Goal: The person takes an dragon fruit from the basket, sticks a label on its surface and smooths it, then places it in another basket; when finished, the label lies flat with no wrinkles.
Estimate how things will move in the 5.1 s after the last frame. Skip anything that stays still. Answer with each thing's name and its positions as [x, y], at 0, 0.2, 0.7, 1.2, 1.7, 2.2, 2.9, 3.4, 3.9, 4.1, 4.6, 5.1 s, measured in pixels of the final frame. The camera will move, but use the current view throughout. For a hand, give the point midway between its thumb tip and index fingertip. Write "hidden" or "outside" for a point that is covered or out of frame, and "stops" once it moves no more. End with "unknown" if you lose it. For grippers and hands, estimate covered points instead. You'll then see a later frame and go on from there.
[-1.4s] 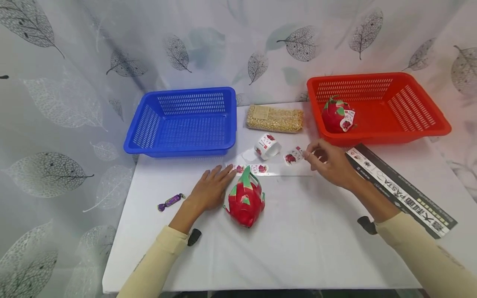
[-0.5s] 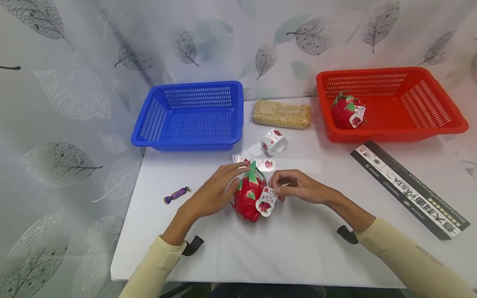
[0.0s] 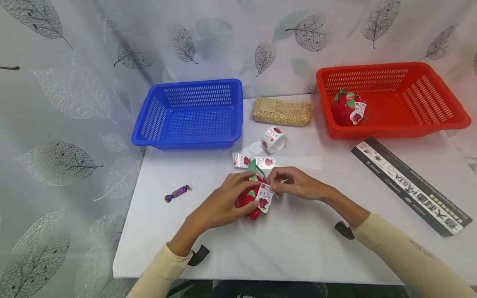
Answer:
red dragon fruit with green tips: [252, 196] [252, 197] [252, 197] [252, 196] [252, 195] [252, 195] [253, 194] [251, 195] [249, 191] [265, 186] [331, 147] [336, 148]
white sticker label with red print: [264, 198] [263, 197] [262, 197] [262, 199] [261, 199] [261, 197] [261, 195] [261, 195] [254, 194] hidden hidden hidden
left hand: [260, 195] [261, 194] [262, 193] [263, 198] [263, 199] [262, 199] [263, 199] [255, 181] [252, 157] [259, 147] [302, 131] [311, 119]
right hand: [273, 188] [272, 188] [268, 189] [269, 187] [271, 194] [269, 204] [264, 194] [254, 191] [250, 194] [266, 190] [333, 151] [342, 151]

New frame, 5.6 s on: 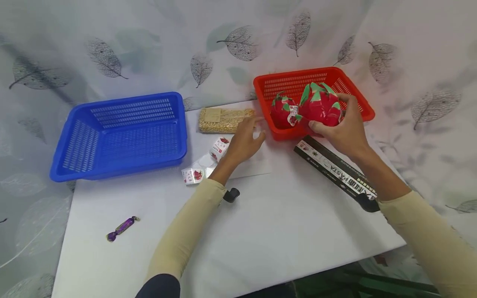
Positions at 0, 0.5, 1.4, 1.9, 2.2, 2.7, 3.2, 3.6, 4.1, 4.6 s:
red dragon fruit with green tips: [320, 107] [334, 92] [320, 100] [315, 104] [314, 106] [315, 109] stops
white sticker label with red print: hidden hidden [328, 96] [320, 101] [320, 105] hidden hidden hidden hidden hidden
left hand: [266, 125] [276, 122] stops
right hand: [325, 109] [339, 90] [324, 96] [317, 102] [317, 105] [321, 109] stops

